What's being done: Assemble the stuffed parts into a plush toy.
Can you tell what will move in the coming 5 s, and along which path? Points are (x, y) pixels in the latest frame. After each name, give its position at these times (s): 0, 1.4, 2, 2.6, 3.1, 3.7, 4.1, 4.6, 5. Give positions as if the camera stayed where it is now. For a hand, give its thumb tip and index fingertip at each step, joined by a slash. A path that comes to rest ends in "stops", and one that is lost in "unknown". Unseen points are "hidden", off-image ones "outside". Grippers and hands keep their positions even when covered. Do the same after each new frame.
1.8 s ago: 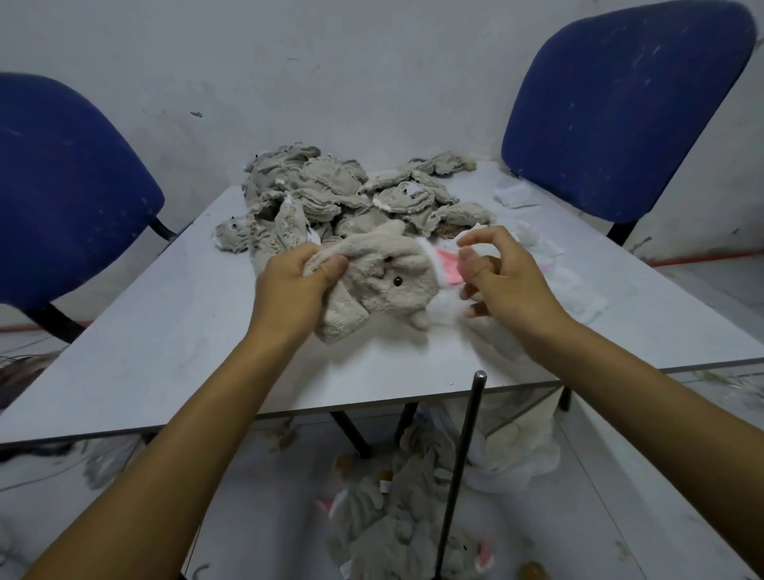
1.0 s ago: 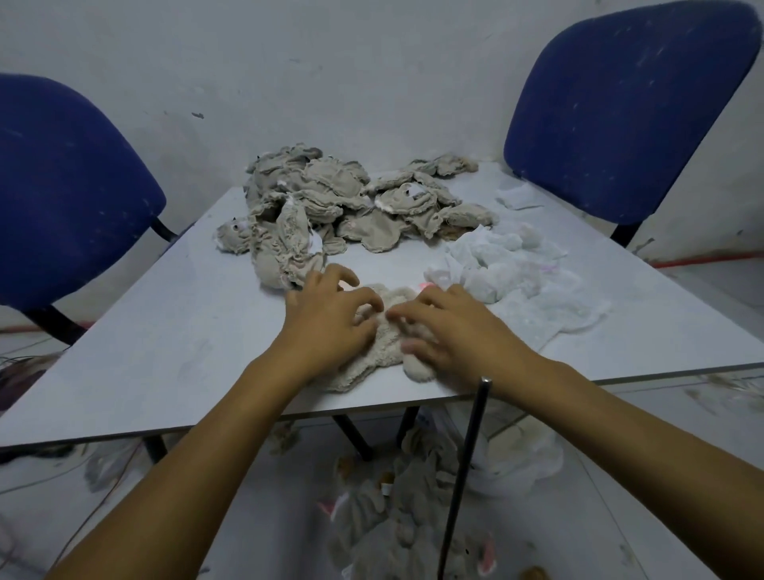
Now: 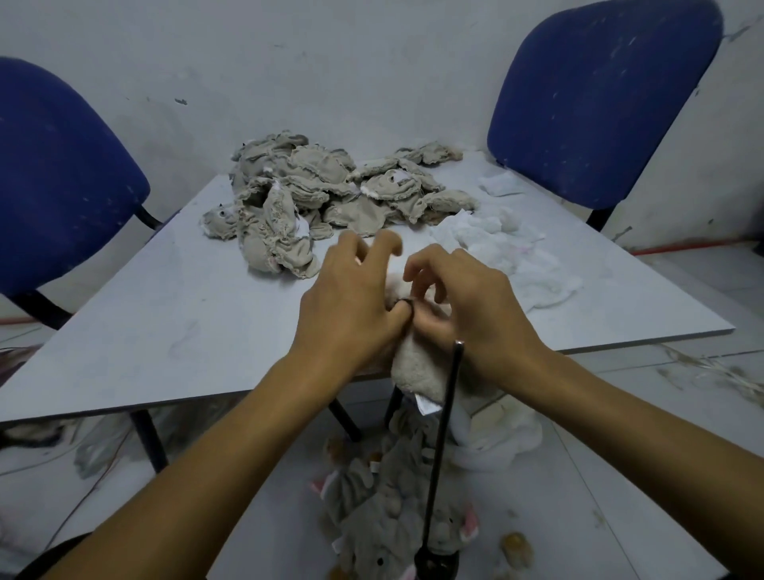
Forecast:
grey plush elephant with pink hat: (412, 341) (434, 364) (433, 392) (438, 399) (446, 393) (451, 387) (454, 358) (449, 410) (448, 395)
left hand: (403, 297)/(396, 259) (412, 369)/(412, 345) (408, 403)/(421, 390) (442, 396)/(459, 347) (429, 414)/(452, 378) (460, 372)/(447, 342) (437, 370)/(425, 309) (454, 416)/(434, 392) (442, 380)/(430, 378)
right hand: (416, 306)/(409, 280) (460, 367)/(467, 327) (449, 410)/(449, 345) (448, 394)/(449, 347) (446, 398)/(462, 365) (453, 397)/(469, 378) (458, 360)/(481, 297) (439, 429)/(454, 418) (451, 433)/(448, 410)

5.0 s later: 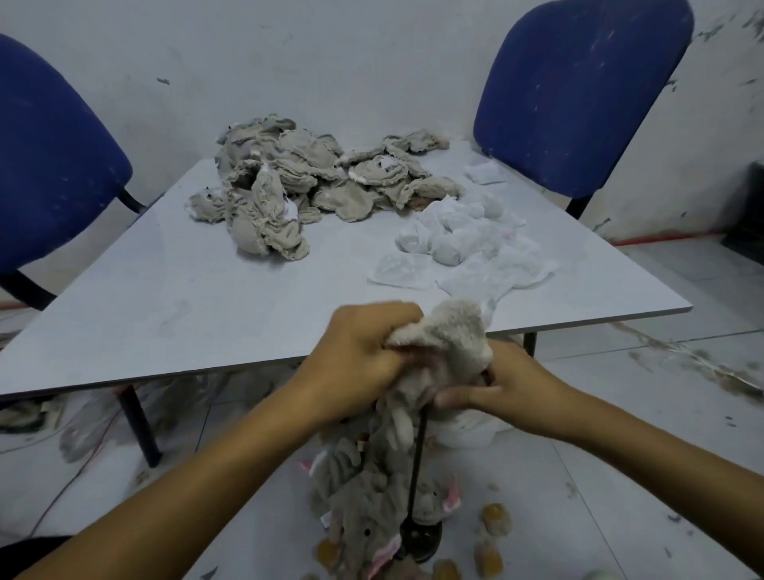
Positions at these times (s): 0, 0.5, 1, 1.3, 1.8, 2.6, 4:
grey plush elephant with pink hat: (432, 365) (421, 328) (429, 300) (330, 300) (347, 306) (365, 304) (383, 321)
small white stuffing pouch: hidden hidden hidden (422, 275) (406, 272) (424, 258) (399, 295)
left hand: (427, 351)/(416, 349) (420, 338)/(425, 304) (416, 290)/(401, 297) (299, 284)/(299, 235) (344, 285)/(341, 273) (358, 283)/(359, 274) (380, 274)/(374, 258)
right hand: (435, 399)/(432, 379) (446, 337)/(446, 316) (455, 293)/(458, 256) (439, 261)/(411, 247) (417, 280)/(420, 273) (415, 262)/(416, 227) (400, 302)/(388, 282)

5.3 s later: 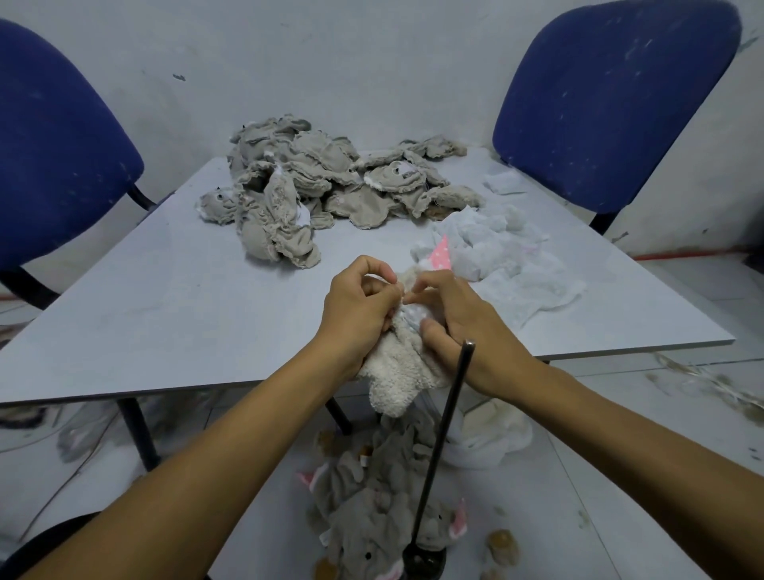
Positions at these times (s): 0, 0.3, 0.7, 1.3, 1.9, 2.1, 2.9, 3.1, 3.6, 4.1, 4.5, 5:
grey plush elephant with pink hat: (400, 344) (405, 343) (402, 332) (404, 332) (408, 327) (400, 329) (406, 324) (409, 322) (414, 319) (412, 314) (411, 316) (399, 319)
small white stuffing pouch: (413, 317) (420, 310) (413, 310) (413, 314) (413, 313) (401, 309) (403, 304) (404, 302) (405, 299) (400, 295) (408, 284) (396, 299)
left hand: (396, 292)/(393, 285) (401, 284)/(398, 280) (398, 275)/(405, 270) (400, 273)/(414, 270) (396, 274)/(407, 268) (389, 273)/(403, 273) (394, 294)/(400, 266) (409, 291)/(418, 275) (423, 312)/(437, 277) (411, 311)/(421, 259) (416, 284)/(426, 271) (399, 286)/(419, 253)
right hand: (425, 321)/(411, 293) (425, 303)/(418, 274) (435, 312)/(414, 278) (428, 328)/(396, 292) (420, 319)/(392, 306) (420, 332)/(390, 305) (410, 310)/(397, 262) (422, 299)/(415, 251) (433, 285)/(432, 246) (432, 284)/(436, 244) (424, 286)/(427, 243) (420, 290)/(413, 233)

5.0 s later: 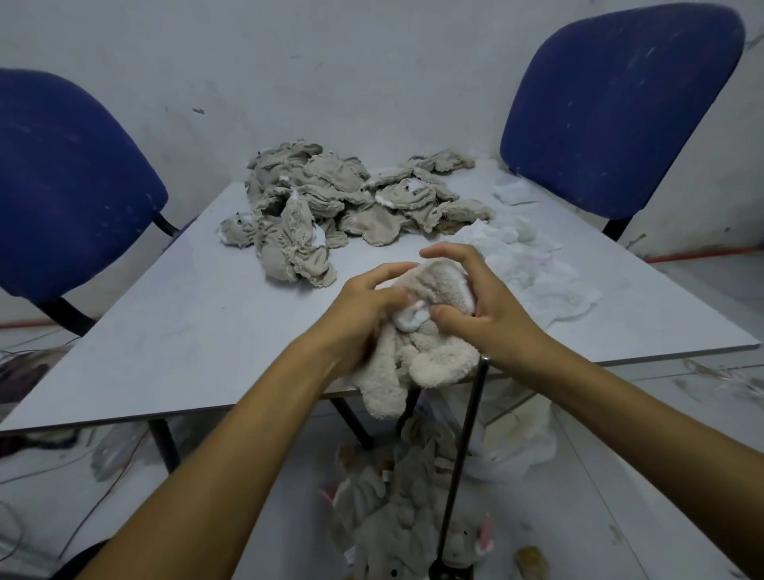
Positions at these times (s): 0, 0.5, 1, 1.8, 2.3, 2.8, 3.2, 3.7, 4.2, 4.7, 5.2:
grey plush elephant with pink hat: (415, 335) (422, 330) (423, 328) (422, 357) (422, 365) (457, 379) (450, 385) (453, 386) (459, 386) (457, 367) (468, 529)
left hand: (414, 303)/(433, 270) (424, 312)/(444, 271) (410, 300)/(419, 246) (417, 311)/(405, 235) (425, 345)/(430, 273) (422, 353)/(420, 320) (416, 368)/(418, 335) (415, 353)/(414, 329) (416, 350)/(418, 328) (430, 346)/(429, 305) (401, 311)/(405, 295)
right hand: (435, 306)/(425, 252) (437, 310)/(429, 249) (435, 309)/(408, 249) (433, 316)/(409, 237) (434, 321)/(415, 247) (453, 337)/(427, 267) (451, 345)/(415, 283) (454, 338)/(408, 270) (459, 339)/(417, 285) (461, 313)/(437, 260) (443, 304)/(429, 299)

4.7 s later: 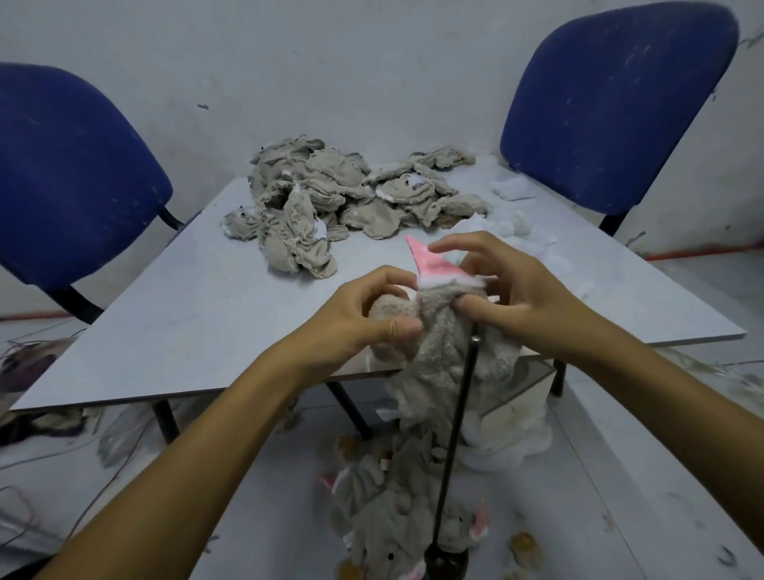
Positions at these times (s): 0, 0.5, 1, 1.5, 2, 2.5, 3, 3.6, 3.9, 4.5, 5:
grey plush elephant with pink hat: (444, 341) (457, 510) stops
grey plush toy skin: (304, 230) (304, 230) (304, 230) (414, 286) (403, 289) (410, 314) (413, 323) (446, 313) (478, 314) (469, 408) (471, 264)
left hand: (424, 330)/(424, 291) (398, 299)/(401, 284) (325, 288)/(317, 257) (393, 264)/(404, 263) (389, 276)/(381, 260) (394, 298)/(395, 263) (408, 289)/(410, 299) (437, 317)/(427, 312) (448, 327)/(439, 316) (442, 427)/(435, 409) (467, 276)/(455, 271)
right hand: (454, 299)/(431, 247) (438, 292)/(424, 286) (423, 317)/(412, 320) (426, 300)/(420, 281) (421, 287)/(426, 258) (418, 322)/(432, 318) (407, 339)/(425, 329) (449, 338)/(452, 322) (472, 321)/(494, 307) (471, 435)/(479, 410) (473, 258)/(487, 264)

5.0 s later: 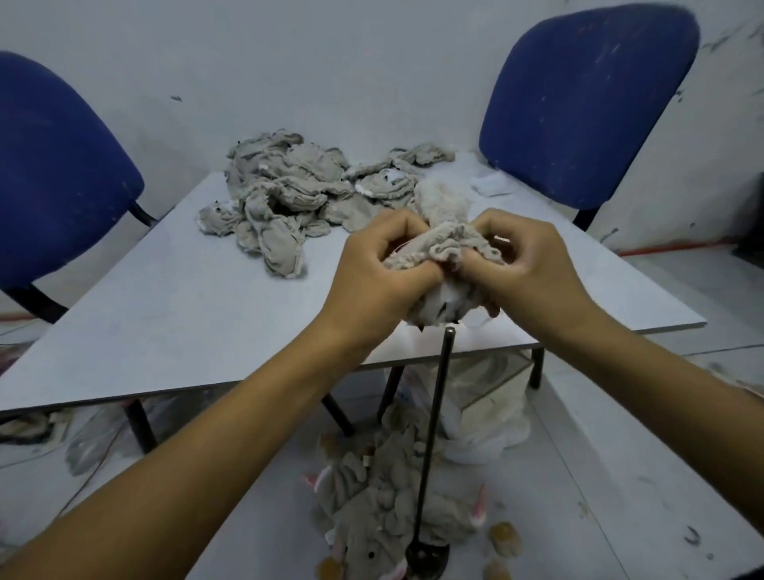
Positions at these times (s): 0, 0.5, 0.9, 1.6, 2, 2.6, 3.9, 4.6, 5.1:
grey plush toy skin: (442, 255) (409, 298) (430, 287) (442, 378) (441, 381) (423, 263) (434, 267) (420, 288) (399, 281)
left hand: (440, 268)/(428, 263) (403, 280)/(381, 285) (424, 306)/(416, 293) (412, 407)/(420, 401) (425, 424)/(443, 385) (406, 255)/(404, 248) (456, 312)/(432, 292) (419, 287)/(410, 291) (391, 284)/(383, 284)
right hand: (446, 251)/(460, 257) (410, 286)/(419, 304) (453, 289)/(470, 285) (442, 390)/(463, 398) (458, 393)/(475, 389) (453, 250)/(432, 259) (450, 278)/(444, 279) (426, 281)/(439, 295) (402, 289)/(402, 291)

